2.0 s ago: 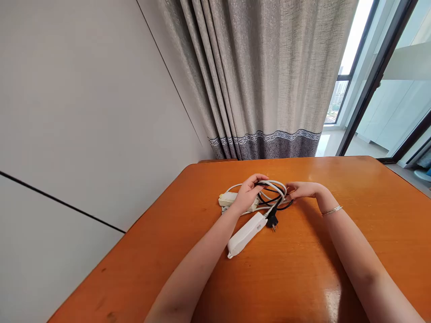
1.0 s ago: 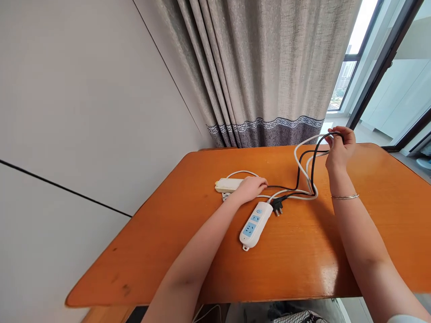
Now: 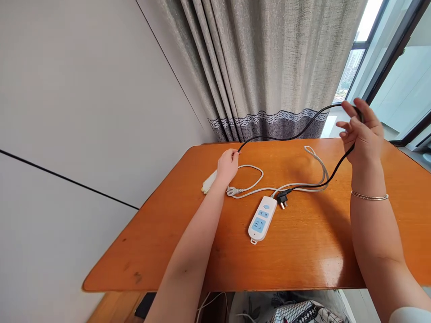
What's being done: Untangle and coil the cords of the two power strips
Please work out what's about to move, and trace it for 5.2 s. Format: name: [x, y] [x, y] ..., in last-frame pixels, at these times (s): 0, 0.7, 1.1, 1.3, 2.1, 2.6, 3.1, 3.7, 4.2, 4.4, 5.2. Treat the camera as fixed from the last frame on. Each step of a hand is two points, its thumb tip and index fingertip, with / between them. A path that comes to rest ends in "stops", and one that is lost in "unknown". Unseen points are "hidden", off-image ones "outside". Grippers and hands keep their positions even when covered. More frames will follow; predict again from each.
cream power strip with black cord: [210, 182] [260, 177] [257, 178] [257, 181] [260, 177] [266, 186] [266, 187] [267, 187] [269, 185] [267, 186] [264, 181]
left hand: [236, 153]/[240, 154] [256, 127]/[251, 134] [262, 138]/[259, 142] [261, 137]/[257, 141] [255, 131]/[251, 138] [282, 150]/[277, 153] [277, 144]/[275, 160] [279, 146]/[273, 164] [238, 125]/[242, 148] [227, 122]/[234, 145] [235, 122]/[244, 152]
right hand: [350, 116]/[352, 101] [302, 165]/[304, 138] [286, 171]/[283, 147] [289, 158]/[287, 152] [273, 167]/[276, 171] [276, 158]/[279, 144] [291, 148]/[286, 141] [294, 145]/[286, 141] [296, 150]/[296, 126] [288, 156]/[280, 145] [279, 170]/[274, 156]

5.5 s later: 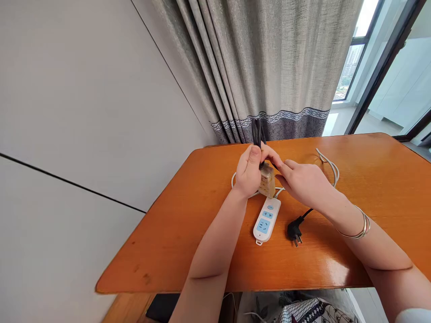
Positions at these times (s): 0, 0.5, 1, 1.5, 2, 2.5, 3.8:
cream power strip with black cord: [267, 182] [269, 192] [263, 183] [270, 190] [279, 212] [281, 205] [273, 195]
left hand: [257, 139]/[261, 164] [280, 156]/[280, 166] [251, 130]/[253, 156] [262, 137]/[256, 169] [268, 144]/[267, 171] [272, 138]/[279, 162] [236, 132]/[240, 150]
right hand: [281, 175]/[275, 166] [276, 179]/[271, 163] [278, 172]/[274, 170] [285, 176]/[284, 163] [290, 150]/[279, 138] [292, 145]/[284, 146] [290, 156]/[281, 132]

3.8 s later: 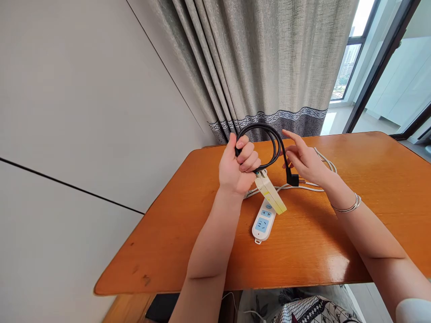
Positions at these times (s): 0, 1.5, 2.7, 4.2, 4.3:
cream power strip with black cord: [271, 193] [277, 198] [273, 200] [283, 196] [290, 194]
left hand: [233, 131]/[237, 148] [246, 134]/[253, 155] [245, 137]/[251, 157] [287, 162]/[275, 133] [293, 169]/[277, 131]
right hand: [287, 154]/[278, 130] [274, 168]/[286, 170] [284, 151]/[284, 140] [302, 128]/[295, 140] [303, 128]/[296, 139]

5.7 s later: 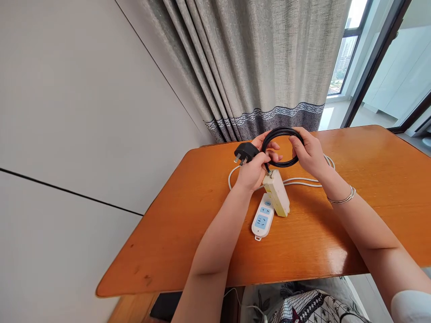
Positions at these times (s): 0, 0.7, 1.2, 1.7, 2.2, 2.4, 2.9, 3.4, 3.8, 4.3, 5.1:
cream power strip with black cord: [277, 194] [278, 196] [276, 185] [274, 186] [277, 185] [277, 185] [269, 178] [264, 172] [275, 154] [277, 160] [289, 151]
left hand: [271, 160]/[272, 135] [273, 133]/[270, 153] [261, 126]/[261, 147] [256, 123]/[259, 149] [273, 141]/[263, 147] [268, 131]/[260, 150] [232, 121]/[235, 146] [218, 120]/[224, 146] [233, 120]/[234, 141] [248, 133]/[253, 139] [269, 145]/[273, 145]
right hand: [287, 135]/[284, 135] [288, 137]/[282, 131] [282, 139]/[275, 135] [284, 141]/[275, 140] [285, 140]/[278, 141] [284, 141]/[278, 142] [272, 153]/[262, 158] [271, 185]/[265, 173] [289, 159]/[281, 148] [281, 162]/[276, 153] [282, 143]/[277, 142]

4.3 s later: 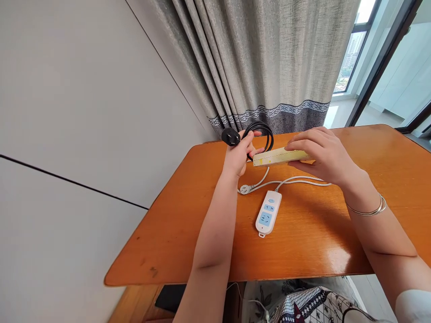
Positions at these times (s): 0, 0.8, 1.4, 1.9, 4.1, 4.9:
cream power strip with black cord: [283, 157] [296, 148] [290, 151] [295, 145] [366, 143] [366, 146]
left hand: [254, 129]/[259, 135] [274, 142]/[279, 142] [278, 140]/[285, 147] [274, 140]/[275, 146] [277, 150]/[280, 150] [276, 149]/[278, 149]
right hand: [287, 158]/[283, 150] [290, 140]/[283, 139] [287, 134]/[287, 142] [296, 129]/[292, 137] [362, 143]/[371, 144] [377, 138]/[390, 129]

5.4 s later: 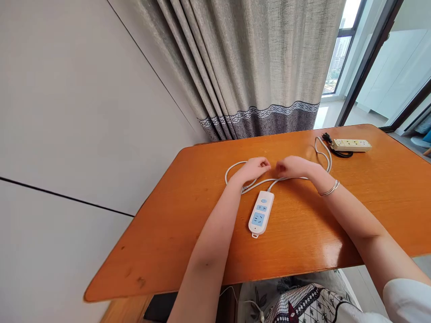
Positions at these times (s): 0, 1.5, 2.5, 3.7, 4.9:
white power strip with blue sockets and white cord: [261, 212] [242, 169] [260, 191] [273, 180] [256, 162]
left hand: [271, 169]/[270, 168] [236, 125]/[243, 133] [277, 160]/[275, 168] [226, 117]/[240, 144] [235, 130]/[249, 120]
right hand: [280, 175]/[279, 174] [275, 155]/[281, 156] [275, 163]/[276, 157] [280, 147]/[276, 145] [280, 158]/[270, 148]

